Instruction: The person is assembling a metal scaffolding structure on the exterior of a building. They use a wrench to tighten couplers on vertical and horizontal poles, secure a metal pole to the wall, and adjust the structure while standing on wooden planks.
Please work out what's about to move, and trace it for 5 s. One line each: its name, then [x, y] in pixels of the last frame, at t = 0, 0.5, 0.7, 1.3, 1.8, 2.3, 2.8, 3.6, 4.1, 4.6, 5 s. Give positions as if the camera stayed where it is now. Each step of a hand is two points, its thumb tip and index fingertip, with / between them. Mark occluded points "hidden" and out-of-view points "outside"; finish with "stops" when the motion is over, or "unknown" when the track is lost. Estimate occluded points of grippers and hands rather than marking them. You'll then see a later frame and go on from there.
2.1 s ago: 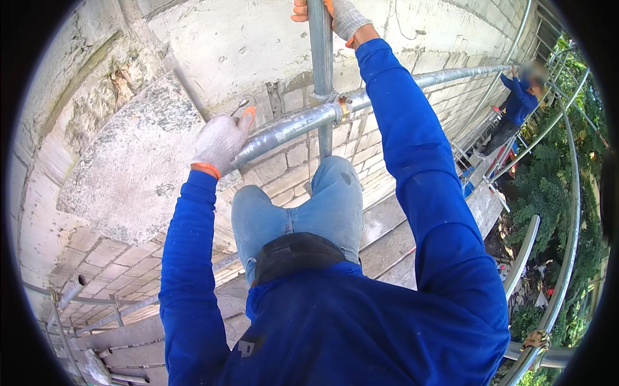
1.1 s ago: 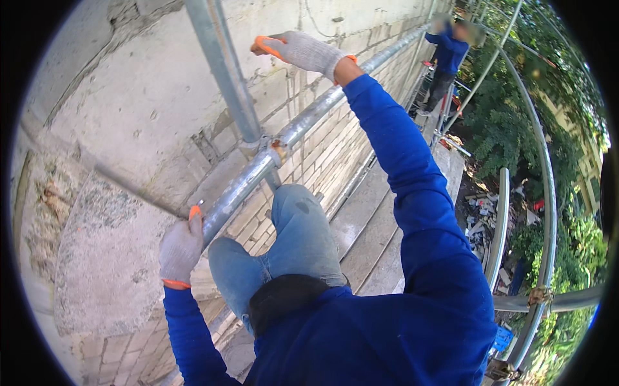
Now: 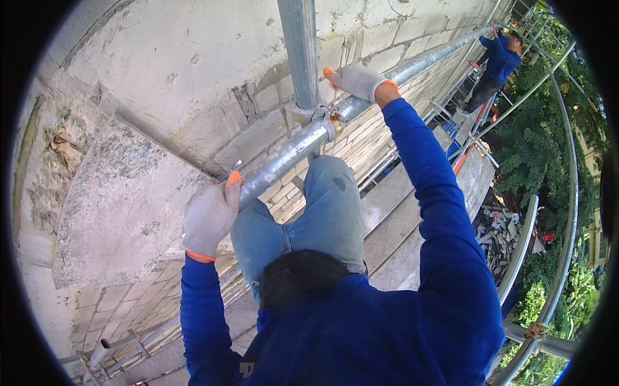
metal ring wrench: [236, 167] [235, 165] [234, 163] [231, 162] [207, 154] [230, 90] [383, 38] [361, 83] [350, 105] stops
left hand: [238, 180]/[225, 197] [234, 176]/[222, 194] [233, 175]/[221, 192] [233, 175]/[223, 192] [222, 172]/[209, 164] [307, 163]/[282, 102] [292, 185]/[272, 154] [297, 195]/[283, 177] stops
right hand: [326, 76]/[341, 81] [384, 3]/outside outside unknown

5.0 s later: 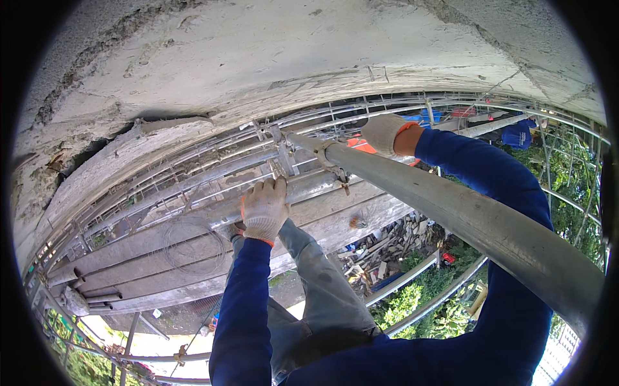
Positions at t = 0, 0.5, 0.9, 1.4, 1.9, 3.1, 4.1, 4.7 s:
metal ring wrench: [357, 135] [360, 138] [349, 138] [354, 137] [360, 135] [369, 130] [357, 138] [359, 134]
right hand: [370, 141]/[374, 137] [369, 133]/[370, 129] [355, 137]/[345, 133] [371, 145]/[372, 140] [371, 134]/[371, 131] [383, 120]/[388, 120] [370, 139]/[377, 139] [367, 133]/[379, 131]

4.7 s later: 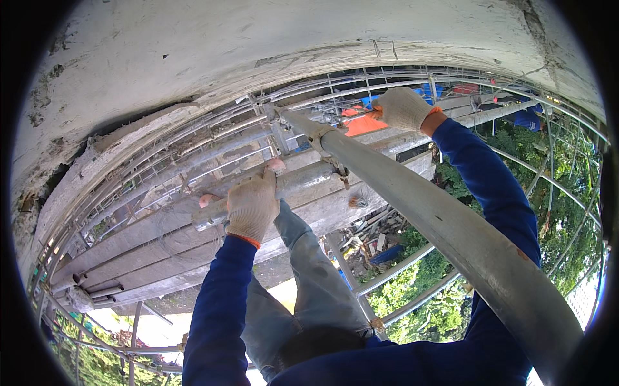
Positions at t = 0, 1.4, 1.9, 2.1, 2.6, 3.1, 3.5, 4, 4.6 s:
metal ring wrench: [361, 116] [360, 121] [361, 117] [357, 120] [354, 122] [359, 120] [380, 118] [362, 117] [357, 118]
right hand: [370, 116]/[383, 112] [373, 112]/[390, 113] [368, 120]/[378, 117] [357, 122]/[366, 121] [353, 121]/[359, 118] [361, 118]/[379, 121] [386, 106]/[400, 109] [365, 121]/[372, 118] [357, 121]/[367, 120]

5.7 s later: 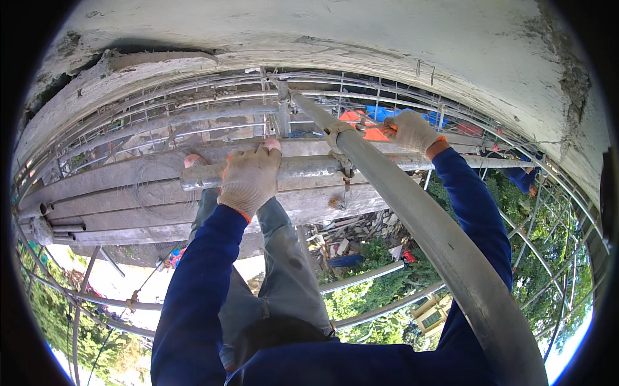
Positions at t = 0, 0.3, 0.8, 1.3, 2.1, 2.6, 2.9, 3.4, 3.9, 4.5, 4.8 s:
metal ring wrench: [377, 125] [374, 129] [378, 133] [384, 131] [379, 129] [368, 130] [367, 126] [394, 127] [376, 129] [376, 128] [381, 130]
right hand: [383, 129]/[389, 128] [379, 132]/[386, 132] [378, 132]/[395, 141] [395, 137]/[405, 139] [383, 132]/[390, 132] [375, 130]/[374, 129] [375, 129]/[384, 133] [408, 116]/[419, 124] [379, 136]/[389, 135] [380, 132]/[395, 140] [398, 131]/[407, 136]

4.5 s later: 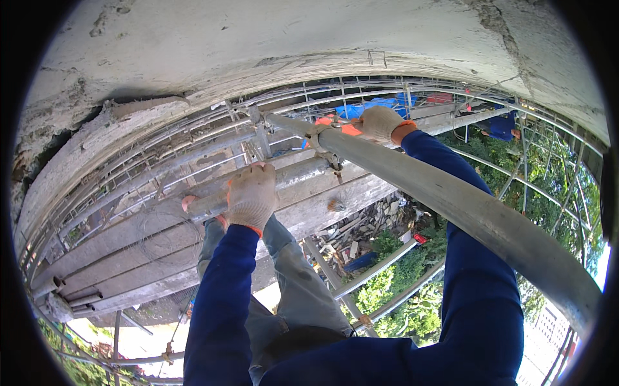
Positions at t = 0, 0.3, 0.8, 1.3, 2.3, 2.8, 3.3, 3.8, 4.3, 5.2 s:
metal ring wrench: [349, 122] [354, 122] [350, 122] [347, 124] [353, 119] [347, 126] [349, 124] [348, 123] [368, 106] [341, 127]
right hand: [354, 125]/[369, 128] [369, 118]/[379, 120] [360, 125]/[368, 126] [353, 126]/[363, 129] [364, 119]/[374, 121] [349, 129]/[354, 128] [353, 127]/[365, 127] [350, 125]/[367, 129] [370, 104]/[382, 108] [347, 129]/[355, 129]

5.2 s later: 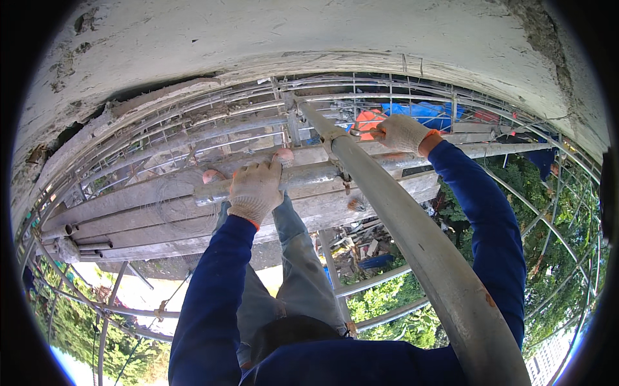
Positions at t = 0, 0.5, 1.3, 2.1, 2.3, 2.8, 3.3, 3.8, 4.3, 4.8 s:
metal ring wrench: [368, 131] [372, 130] [376, 129] [376, 130] [383, 137] [377, 125] [376, 129] [378, 131] [376, 133] [381, 127]
right hand: [374, 134]/[383, 136] [373, 132]/[389, 137] [385, 132]/[399, 136] [384, 132]/[399, 138] [390, 135]/[402, 138] [392, 128]/[405, 132] [381, 132]/[392, 136] [385, 136]/[401, 138] [386, 136]/[402, 142] [394, 125]/[406, 129]

